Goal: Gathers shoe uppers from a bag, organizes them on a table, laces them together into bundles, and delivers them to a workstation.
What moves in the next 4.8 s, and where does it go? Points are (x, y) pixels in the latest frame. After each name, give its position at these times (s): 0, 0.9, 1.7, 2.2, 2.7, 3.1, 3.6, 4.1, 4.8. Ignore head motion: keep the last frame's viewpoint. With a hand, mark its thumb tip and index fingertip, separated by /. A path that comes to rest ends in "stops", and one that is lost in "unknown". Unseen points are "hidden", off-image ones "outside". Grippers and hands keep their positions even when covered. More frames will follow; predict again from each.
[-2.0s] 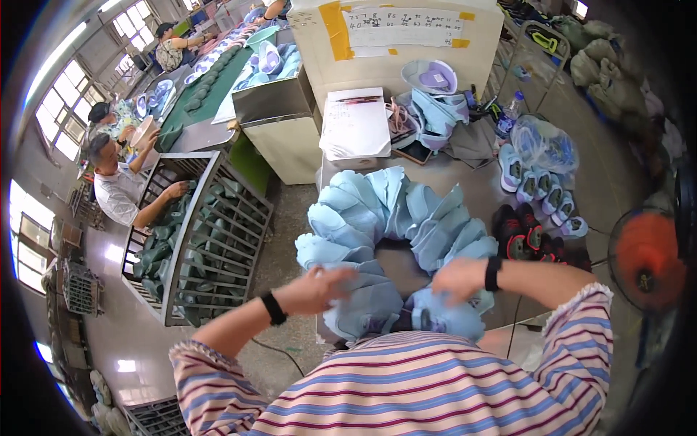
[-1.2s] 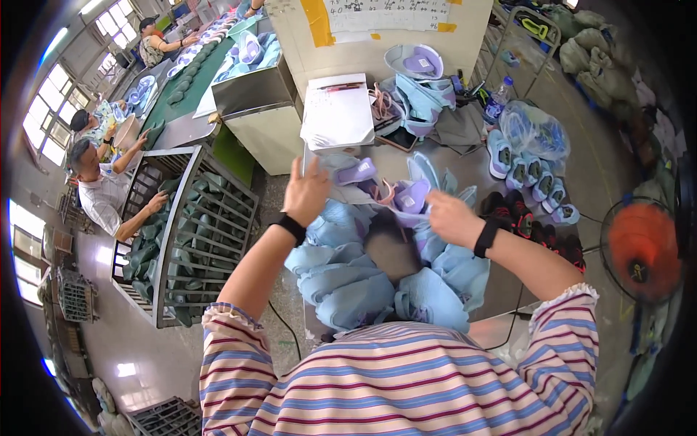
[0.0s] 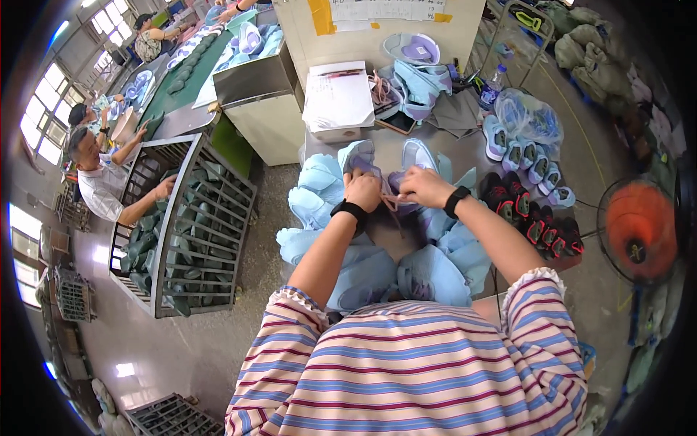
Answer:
bundle of light blue shoe uppers: (452, 245) (433, 240) (483, 237) (468, 246) (467, 212) (476, 219) (478, 244) (470, 250) (476, 237)
bundle of light blue shoe uppers: (321, 234) (328, 211) (339, 208) (344, 211) (345, 216) (343, 219) (336, 214) (341, 229) (345, 242)
pink lace: (394, 201) hidden (457, 164) (413, 187) (423, 166) (424, 164) (480, 137) (464, 194) (513, 164)
pink lace: (394, 220) hidden hidden (396, 225) (403, 222) (401, 214) (399, 209) (400, 200) (381, 155)
left hand: (378, 193)/(375, 193) (388, 185)/(386, 182) (407, 185)/(400, 181) (402, 196)/(402, 186) (409, 186)/(406, 186) (397, 160)/(394, 166) (399, 193)/(391, 184) (404, 173)/(400, 171) (388, 117)/(383, 132)
right hand: (404, 201)/(397, 190) (399, 186)/(401, 183) (479, 146)/(468, 153) (409, 192)/(417, 190) (425, 175)/(430, 184) (428, 164)/(429, 170) (525, 77)/(516, 80) (410, 189)/(414, 184) (530, 131)/(526, 142)

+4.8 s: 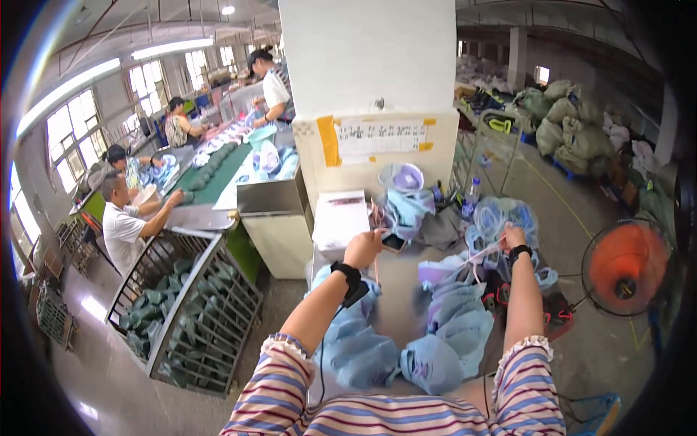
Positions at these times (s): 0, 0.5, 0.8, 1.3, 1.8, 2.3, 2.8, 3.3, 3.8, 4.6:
bundle of light blue shoe uppers: (457, 322) (447, 295) (447, 295) (447, 295) (458, 313) (461, 318) (459, 322) (458, 318) (462, 322) (464, 323)
bundle of light blue shoe uppers: (346, 332) (346, 319) (351, 309) (355, 309) (353, 300) stops
pink lace: (479, 256) (465, 259) (465, 259) (465, 259) (465, 259) (465, 259) (380, 353) (384, 361) (389, 369) (373, 336)
pink lace: (377, 264) (378, 279) (403, 252) (394, 267) (380, 288) stops
left hand: (382, 233)/(378, 246) (389, 245)/(388, 236) (382, 283)/(389, 271) (400, 274)/(399, 262) (404, 399)/(414, 370) (404, 377)/(410, 350) (365, 348)/(366, 349) (412, 374)/(407, 369) (364, 364)/(367, 368) (374, 334)/(369, 337)
right hand: (504, 226)/(502, 237) (370, 265)/(372, 276) (416, 217)/(411, 230) (339, 190)/(327, 176) (445, 381)/(448, 347) (470, 361)/(470, 343) (472, 358)/(464, 345) (466, 360)/(463, 342) (422, 379)/(431, 359) (446, 370)/(488, 352)

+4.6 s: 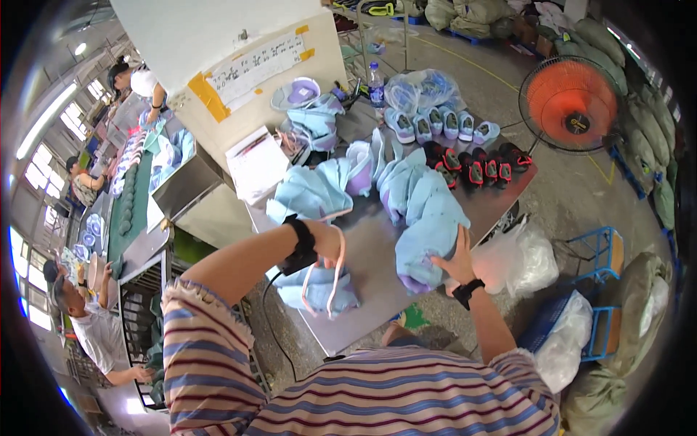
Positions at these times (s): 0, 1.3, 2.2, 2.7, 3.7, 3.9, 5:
bundle of light blue shoe uppers: (423, 207) (437, 155) (116, 228) (145, 236) (162, 162) (175, 159) (180, 155)
pink lace: (338, 267) (369, 257) stops
left hand: (340, 263)/(339, 268) (419, 131)/(412, 120) (101, 281)/(95, 261) (131, 261)/(132, 247) (137, 165)/(141, 166) (146, 165)/(151, 167) (168, 159)/(159, 158)
right hand: (431, 261)/(463, 224) (454, 214)/(474, 181) (148, 263)/(109, 256) (167, 236)/(145, 226) (177, 155)/(174, 146) (185, 152)/(184, 143) (183, 158)/(193, 148)

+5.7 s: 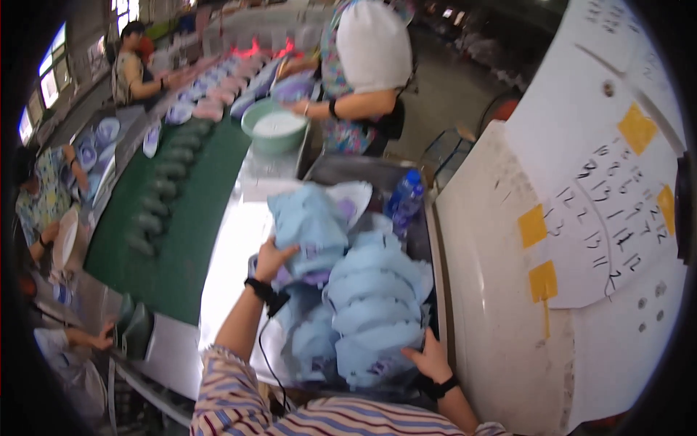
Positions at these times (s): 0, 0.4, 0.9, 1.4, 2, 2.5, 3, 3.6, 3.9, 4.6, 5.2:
bundle of light blue shoe uppers: (365, 289) (370, 287) (359, 284) (362, 281) (339, 274) stops
left hand: (297, 248)/(287, 239) (301, 256)/(291, 240) (338, 307)/(326, 258) (369, 347)/(397, 314) outside outside outside outside unknown
right hand: (402, 349)/(419, 330) (405, 352)/(425, 331) (390, 343)/(410, 322) (376, 398)/(395, 367) outside outside unknown

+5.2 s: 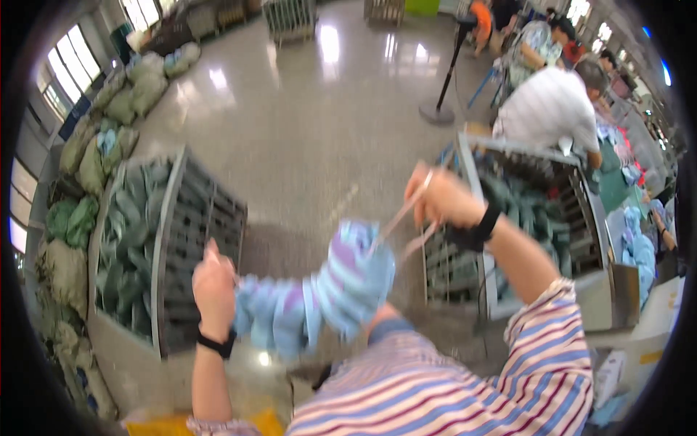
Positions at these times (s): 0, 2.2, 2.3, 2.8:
bundle of light blue shoe uppers: (316, 300) (425, 41) (427, 43) (468, 35)
pink lace: (403, 213) hidden hidden (478, 29)
left hand: (229, 267)/(226, 260) (416, 33)/(414, 36) (423, 32)/(421, 35) (472, 23)/(471, 25)
right hand: (415, 202)/(416, 200) (437, 28)/(433, 29) (444, 32)/(440, 33) (493, 30)/(491, 29)

